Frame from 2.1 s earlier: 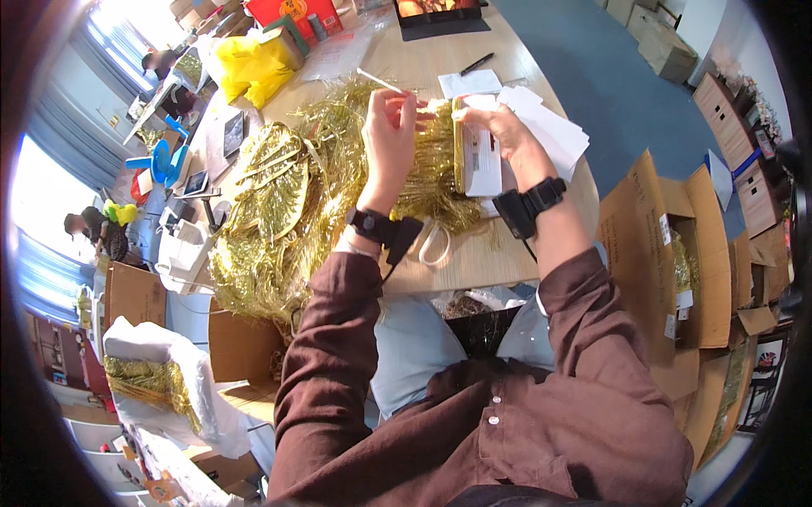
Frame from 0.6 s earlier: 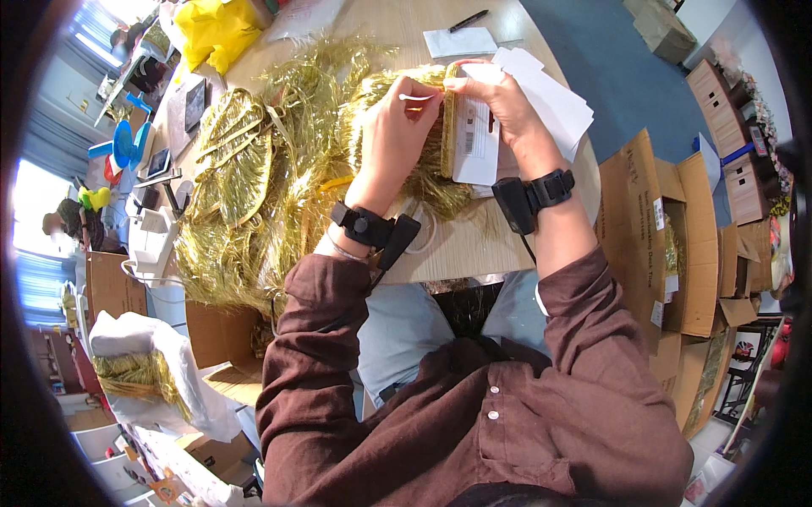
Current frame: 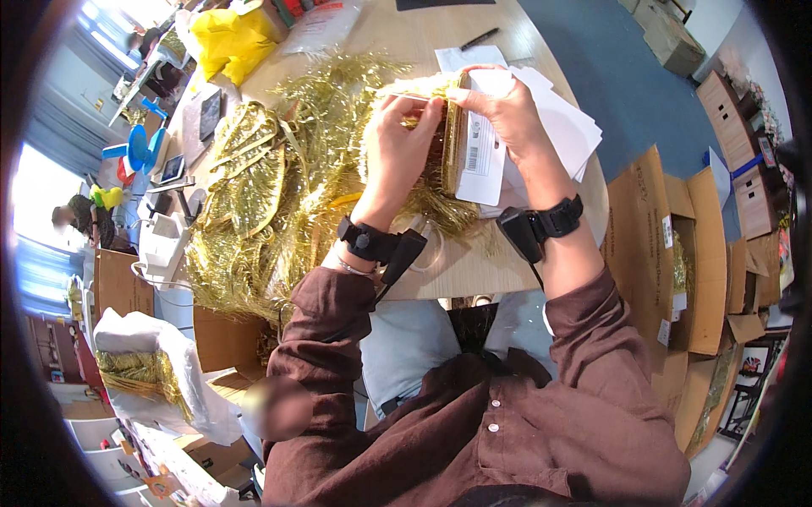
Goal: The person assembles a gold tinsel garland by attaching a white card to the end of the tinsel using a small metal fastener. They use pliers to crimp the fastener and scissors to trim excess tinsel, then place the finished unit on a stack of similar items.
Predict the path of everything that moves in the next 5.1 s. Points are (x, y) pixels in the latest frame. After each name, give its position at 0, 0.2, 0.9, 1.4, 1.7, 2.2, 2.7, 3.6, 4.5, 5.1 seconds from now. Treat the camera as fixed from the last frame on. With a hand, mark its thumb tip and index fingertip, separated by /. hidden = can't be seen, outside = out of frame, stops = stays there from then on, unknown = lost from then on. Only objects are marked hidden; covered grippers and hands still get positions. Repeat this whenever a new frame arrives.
gold tinsel bundle with white card: (450, 146) (441, 127) (445, 134) (448, 134) (447, 135) (444, 133) (439, 142) (419, 132) (401, 124) (393, 130)
white zip tie: (409, 96) (395, 71) hidden hidden hidden hidden hidden hidden hidden hidden
left hand: (435, 103)/(429, 106) (431, 83)/(422, 85) (376, 77)/(381, 99) (386, 81)/(383, 103) (381, 85)/(381, 101) (393, 91)/(396, 95) (418, 93)/(424, 102) (412, 99)/(405, 92) (376, 91)/(381, 84) (363, 95)/(377, 90)
right hand: (453, 93)/(460, 74) (442, 74)/(449, 55) (458, 84)/(464, 67) (456, 85)/(464, 69) (453, 85)/(464, 69) (448, 85)/(461, 68) (433, 88)/(451, 70) (474, 47)/(439, 63) (449, 75)/(452, 52) (434, 94)/(430, 83)

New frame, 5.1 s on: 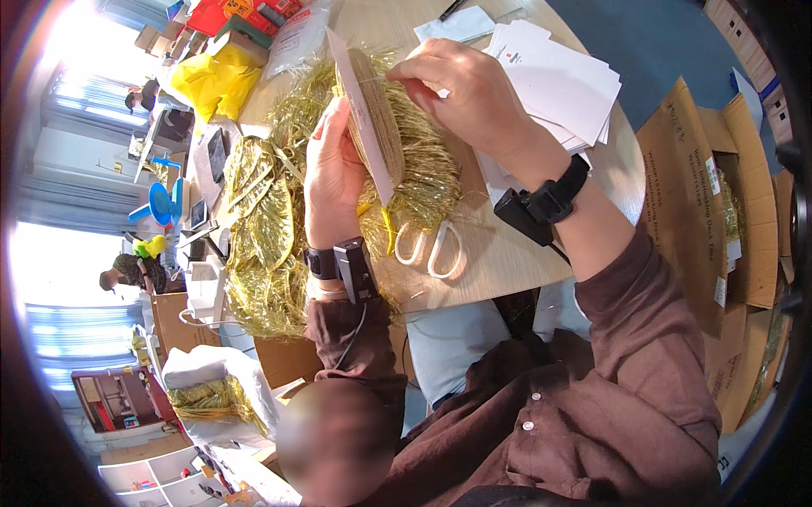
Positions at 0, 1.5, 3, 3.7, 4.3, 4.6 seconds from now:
gold tinsel bundle with white card: (384, 131) (388, 130) (448, 131) (455, 136) stops
left hand: (342, 105)/(355, 95) (343, 104)/(355, 88) (445, 91)/(433, 89) (457, 97)/(443, 93) stops
right hand: (409, 84)/(399, 74) (412, 81)/(401, 72) (491, 43)/(486, 33) (470, 97)/(470, 85) stops

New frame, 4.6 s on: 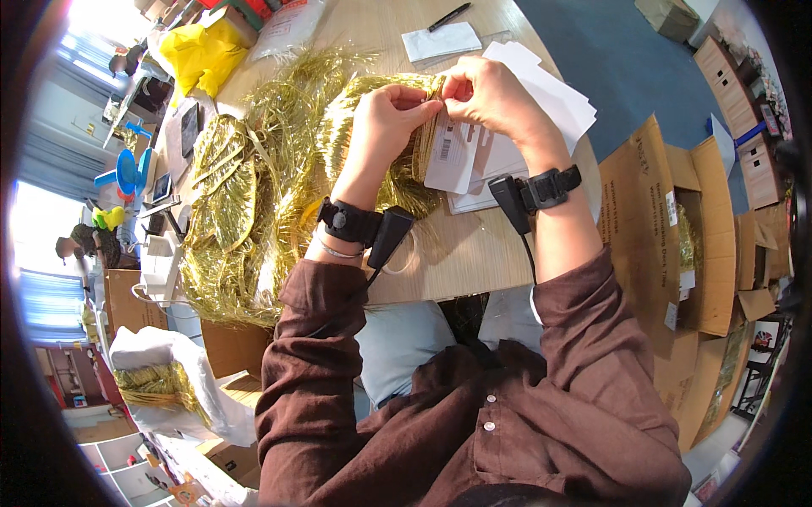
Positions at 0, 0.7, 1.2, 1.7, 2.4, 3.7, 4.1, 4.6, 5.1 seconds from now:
left hand: (438, 107)/(423, 103) (443, 107)/(426, 100) (444, 107)/(428, 99) (443, 108)/(426, 99) (435, 107)/(428, 100) (420, 91)/(418, 91) (422, 93)/(421, 92) (425, 93)/(424, 91) (428, 88)/(434, 95)
right hand: (448, 110)/(449, 97) (456, 103)/(457, 94) (451, 103)/(450, 97) (445, 109)/(448, 100) (442, 99)/(441, 92) stops

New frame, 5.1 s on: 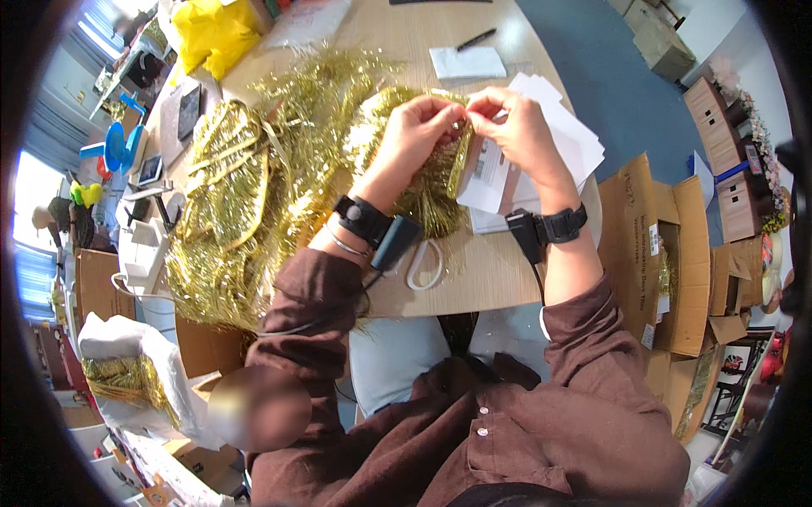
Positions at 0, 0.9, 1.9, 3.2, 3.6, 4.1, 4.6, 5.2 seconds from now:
gold tinsel bundle with white card: (452, 162) (456, 160) (446, 153) (434, 152) (433, 151) (434, 154) (435, 156) (440, 157)
yellow-handled cutting pliers: (332, 215) (332, 215) (332, 215) (350, 220) (275, 197) (89, 98) hidden (427, 151)
left hand: (457, 108)/(459, 115) (447, 113)/(448, 122) (437, 110)/(421, 98) (367, 222)/(328, 195) (251, 180)/(285, 200) (67, 111)/(99, 59) unknown

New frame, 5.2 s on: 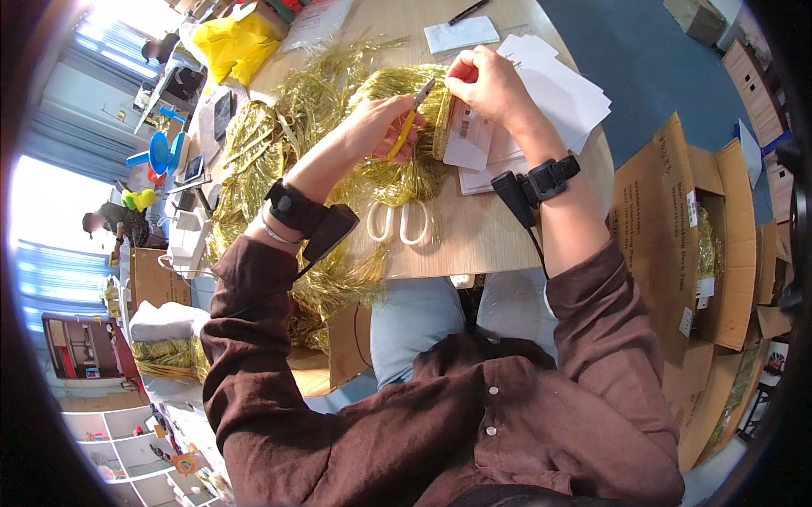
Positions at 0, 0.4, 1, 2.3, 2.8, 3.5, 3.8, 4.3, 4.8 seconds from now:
gold tinsel bundle with white card: (436, 127) (437, 132) (439, 129) (423, 92) (413, 98) (409, 96) (409, 97) (419, 93) (449, 93)
yellow-handled cutting pliers: (409, 119) (414, 119) (402, 127) (364, 97) hidden hidden hidden hidden (356, 121)
left hand: (410, 95)/(423, 123) (418, 93)/(424, 122) (400, 104)/(416, 130) (378, 91)/(353, 89) (396, 71)/(395, 53) (390, 65)/(388, 57) (389, 66)/(387, 58) (401, 67)/(396, 59) (438, 75)/(436, 74)
right hand: (448, 81)/(454, 78) (449, 83)/(455, 79) (452, 87)/(464, 86) (436, 64)/(438, 47) (426, 76)/(421, 52) (417, 74)/(425, 54) (416, 75)/(423, 58) (450, 37)/(444, 38) (456, 68)/(469, 46)

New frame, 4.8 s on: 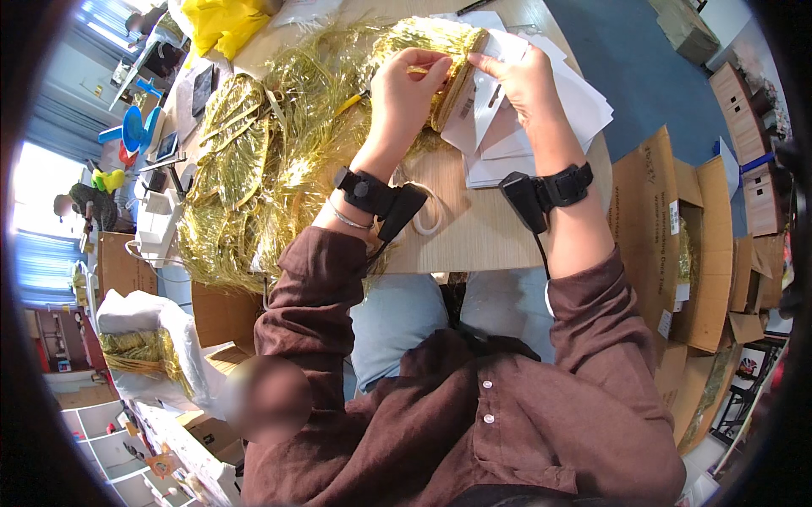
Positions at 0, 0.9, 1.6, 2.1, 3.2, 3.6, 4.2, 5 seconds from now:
gold tinsel bundle with white card: (454, 82) (450, 85) (448, 88) (454, 82) (451, 86) (450, 75) (455, 76) (495, 39)
yellow-handled cutting pliers: (353, 101) (378, 96) (265, 46) (423, 69) (443, 74) (446, 73) (352, 63) (329, 114)
left hand: (447, 62)/(443, 61) (397, 91)/(362, 70) (243, 53)/(271, 35) (418, 51)/(436, 73) (439, 78)/(439, 91) (446, 77)/(444, 89) (366, 63)/(347, 65) (340, 115)/(334, 103)
right hand: (466, 57)/(479, 37) (474, 54)/(481, 48) (469, 54)/(475, 44) (471, 49)/(477, 42) (466, 55)/(473, 44) (474, 54)/(479, 43) (482, 40)/(488, 35) (551, 23)/(541, 20)

